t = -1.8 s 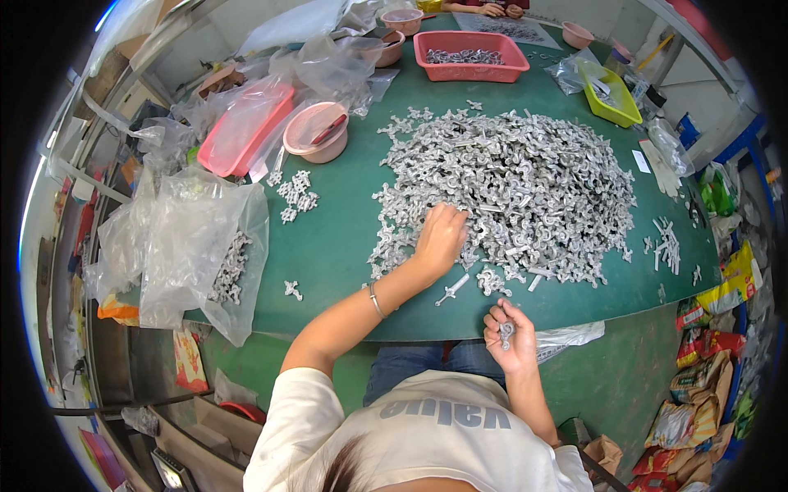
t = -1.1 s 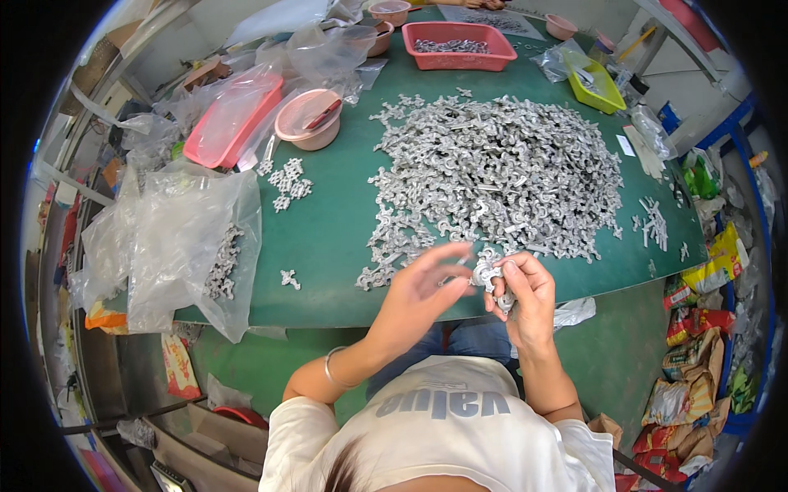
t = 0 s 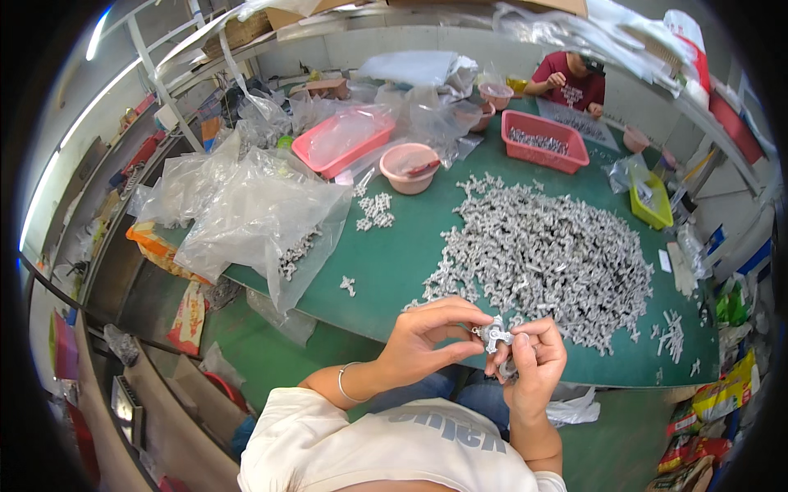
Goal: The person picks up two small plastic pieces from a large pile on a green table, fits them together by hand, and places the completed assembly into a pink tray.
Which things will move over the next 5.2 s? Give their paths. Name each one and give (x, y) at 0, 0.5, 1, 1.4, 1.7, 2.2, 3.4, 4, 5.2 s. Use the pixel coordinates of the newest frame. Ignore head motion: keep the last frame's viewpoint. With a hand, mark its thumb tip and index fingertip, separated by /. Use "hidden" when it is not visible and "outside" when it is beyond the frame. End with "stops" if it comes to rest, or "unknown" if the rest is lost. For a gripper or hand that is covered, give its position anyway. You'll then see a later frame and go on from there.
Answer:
gray cross-shaped plastic piece: (495, 335) (503, 338) (508, 343) (512, 347) (519, 347) (521, 350) (522, 354) (529, 356) (528, 356)
gray plastic piece with round hub: (507, 369) (536, 361) (534, 372) (535, 378) (541, 378) (542, 383) (544, 387) stops
left hand: (475, 345)/(486, 313) (486, 341)/(499, 316) (492, 345)/(508, 324) (500, 332)/(510, 332) (505, 337)/(520, 331) (509, 348)/(523, 335) (514, 356)/(526, 342) (519, 356)/(533, 340) (520, 355)/(532, 339)
right hand: (517, 336)/(516, 331) (510, 354)/(519, 344) (505, 366)/(523, 357) (503, 370)/(524, 359) (511, 369)/(531, 361) (509, 377)/(532, 364) (510, 381)/(534, 368) (529, 380)/(546, 369) (526, 379)/(543, 370)

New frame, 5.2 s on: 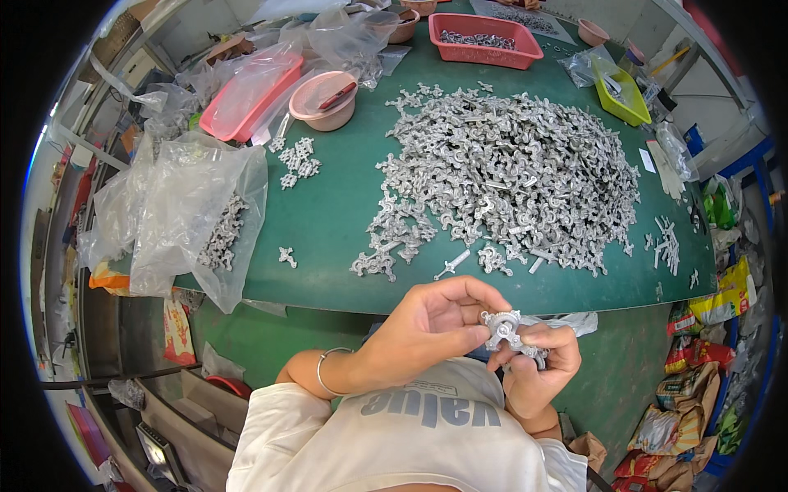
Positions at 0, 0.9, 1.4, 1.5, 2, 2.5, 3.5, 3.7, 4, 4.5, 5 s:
gray plastic piece with round hub: (538, 359) (519, 358) stops
left hand: (489, 339)/(505, 308) (490, 331)/(501, 317) (480, 305)/(487, 317) (480, 302)/(487, 318) (478, 291)/(483, 319) (474, 309)/(491, 297) (471, 320)/(485, 300) (472, 318)/(486, 298) (473, 312)/(486, 297) (473, 311)/(485, 303) (473, 315)/(484, 304)
right hand: (506, 353)/(527, 339) (535, 334)/(528, 331) (541, 323)/(516, 335) (542, 324)/(514, 335) (550, 319)/(507, 334) (530, 332)/(516, 327) stops

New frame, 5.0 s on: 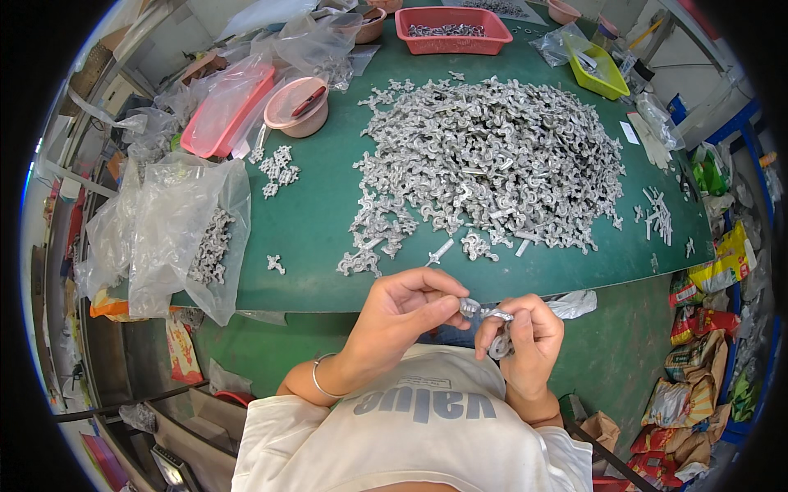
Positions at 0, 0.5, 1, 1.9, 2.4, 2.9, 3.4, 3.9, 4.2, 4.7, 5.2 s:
gray cross-shaped plastic piece: (475, 309) (472, 304) (476, 307) (478, 311) (488, 322) (501, 325) (513, 322) (513, 323) (515, 324) (547, 319) (559, 324)
gray plastic piece with round hub: (500, 346) (497, 343) (496, 348) (505, 355) (510, 358) (513, 363) (530, 361) (530, 364) (530, 363) (536, 372) (545, 372)
left hand: (450, 302)/(462, 291) (452, 313)/(461, 281) (448, 308)/(462, 289) (453, 302)/(468, 289) (478, 306)/(493, 299) (492, 307)/(508, 303) (495, 320)/(513, 300) (502, 326)/(521, 305) (502, 327)/(522, 307) (528, 311)/(548, 298) (540, 316)/(559, 304)
right hand: (518, 313)/(496, 313) (503, 312)/(494, 311) (505, 319)/(499, 327) (493, 335)/(499, 337) (470, 364)/(489, 358) (468, 377)/(491, 366) (482, 368)/(503, 361) (484, 369)/(509, 364) (484, 370)/(509, 364) (546, 350)/(542, 356) (557, 354)/(552, 360)

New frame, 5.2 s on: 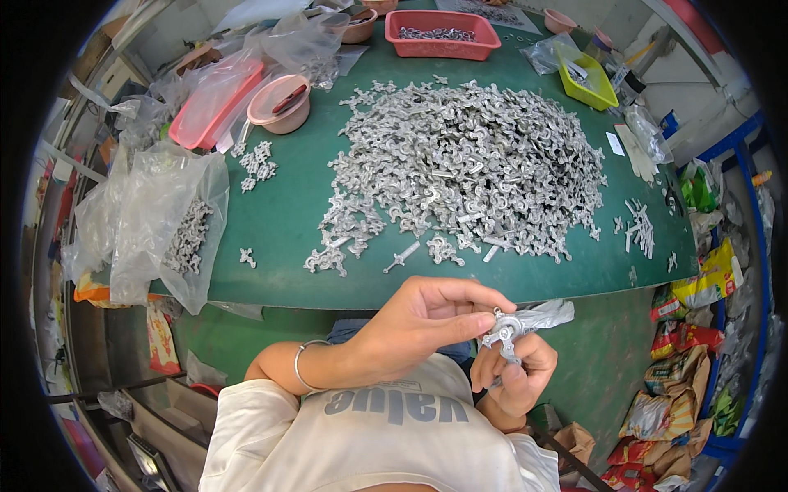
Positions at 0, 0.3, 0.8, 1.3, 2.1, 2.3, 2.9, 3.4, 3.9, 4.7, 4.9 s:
gray cross-shaped plastic piece: (505, 332) (505, 315) (617, 268) (660, 262) (659, 251) stops
gray plastic piece with round hub: (496, 381) (497, 367) (600, 297) (649, 275) hidden hidden (446, 301) (455, 318) hidden hidden hidden
gray cross-shaped plastic piece: hidden hidden hidden hidden (440, 247) (436, 248) (410, 274) (411, 283) (191, 246) hidden hidden
gray cross-shaped plastic piece: hidden hidden hidden hidden hidden hidden hidden hidden (439, 246) (419, 248) (429, 246)
left hand: (487, 322)/(510, 311) (485, 306)/(503, 287) (388, 274)/(392, 263) (386, 280)/(394, 274) (395, 281)/(402, 275) (392, 284)/(400, 279) (399, 292)/(407, 256) (394, 299)/(397, 258) (203, 239)/(188, 243) (415, 252)/(416, 231) (413, 238)/(415, 232)
right hand: (508, 363)/(506, 370) (510, 343)/(504, 350) (618, 274)/(608, 282) (663, 261)/(655, 265) (457, 249)/(466, 236) (438, 260)/(447, 237) (417, 298)/(415, 255) (425, 306)/(434, 265) (446, 261)/(452, 238) (438, 253)/(438, 245) (435, 254)/(437, 243)

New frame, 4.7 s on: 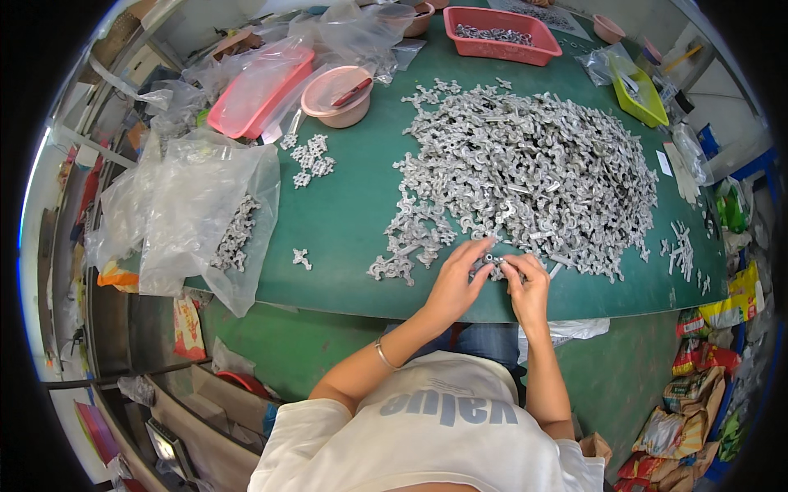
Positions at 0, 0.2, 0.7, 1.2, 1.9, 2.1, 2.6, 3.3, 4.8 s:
gray plastic piece with round hub: hidden hidden hidden (517, 313) (517, 340) (520, 342) (505, 304) (496, 283) (479, 285)
gray cross-shaped plastic piece: (489, 261) (498, 259) (306, 170) hidden hidden hidden hidden hidden hidden
gray cross-shaped plastic piece: hidden (496, 273) (500, 271) (496, 287) (504, 309) (505, 311) (382, 219) hidden hidden
left hand: (489, 266)/(492, 246) (487, 251)/(490, 246) (315, 165)/(311, 162) (490, 305)/(494, 268) (486, 298)/(493, 311) (488, 298)/(494, 314) (372, 215)/(385, 229) (370, 248)/(372, 235) (423, 247)/(420, 219)
right hand: (507, 267)/(508, 259) (504, 268)/(507, 257) (509, 271)/(510, 264) (511, 282)/(509, 272) (525, 304)/(523, 313) (528, 306)/(525, 315) (487, 291)/(484, 289) (477, 281)/(483, 265) (464, 248)/(461, 248)

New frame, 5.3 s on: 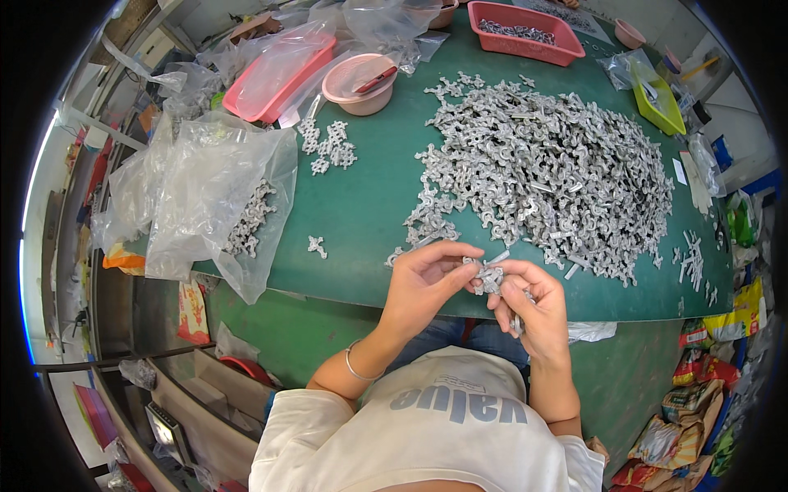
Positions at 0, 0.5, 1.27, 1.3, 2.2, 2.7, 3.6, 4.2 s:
gray plastic piece with round hub: (517, 323) (538, 315) (510, 313) (507, 311) hidden hidden (525, 296) (515, 278)
gray cross-shaped plastic piece: (488, 277) (497, 294) (431, 219) (406, 199) hidden hidden hidden hidden
gray cross-shaped plastic piece: hidden hidden hidden hidden (448, 243) (460, 241) (484, 283) (445, 263)
left hand: (472, 269)/(479, 252) (470, 284)/(475, 282) (407, 216)/(416, 234) (379, 198)/(388, 213) (367, 221)/(374, 212) (439, 260)/(440, 244) (459, 298)/(463, 274) (419, 271)/(424, 260)
right hand: (504, 285)/(493, 271) (510, 299)/(509, 291) (505, 270)/(496, 268) (497, 270)/(490, 265) (455, 251)/(465, 227) (457, 256)/(468, 233) (485, 302)/(496, 272) (486, 275)/(492, 251)

